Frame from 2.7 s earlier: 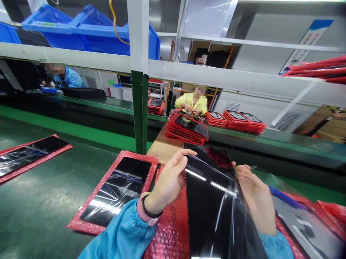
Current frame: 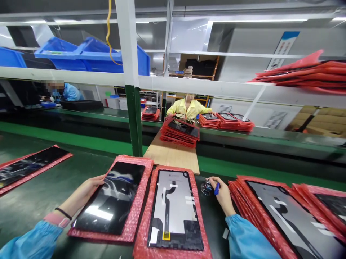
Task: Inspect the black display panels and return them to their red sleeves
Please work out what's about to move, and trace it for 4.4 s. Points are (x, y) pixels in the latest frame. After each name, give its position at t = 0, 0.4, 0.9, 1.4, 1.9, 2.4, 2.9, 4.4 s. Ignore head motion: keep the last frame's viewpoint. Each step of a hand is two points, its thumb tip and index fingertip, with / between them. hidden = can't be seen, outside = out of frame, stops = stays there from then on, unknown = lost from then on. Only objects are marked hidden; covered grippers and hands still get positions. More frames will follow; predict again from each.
black display panel: (112, 196) (115, 190) stops
red bubble-wrap sleeve: (115, 199) (118, 192) stops
black display panel: (175, 207) (175, 207) (175, 207) (175, 207) (178, 205) (184, 185) (186, 171) (198, 168)
blue pen: (217, 189) (227, 206) (212, 213) (208, 213) (214, 210) (258, 213) (249, 199) (241, 196)
left hand: (109, 183)/(112, 177) (113, 172)/(111, 163) (151, 199)/(155, 189) (153, 191)/(154, 184) (175, 195)/(173, 190) (174, 164)/(173, 158) (173, 153)/(173, 147) (184, 192)/(193, 196)
right hand: (209, 178)/(208, 176) (216, 183)/(211, 182) (185, 205)/(194, 219) (184, 208)/(195, 219) (191, 199)/(195, 210) (230, 178)/(219, 173) (210, 170)/(209, 165) (228, 182)/(199, 171)

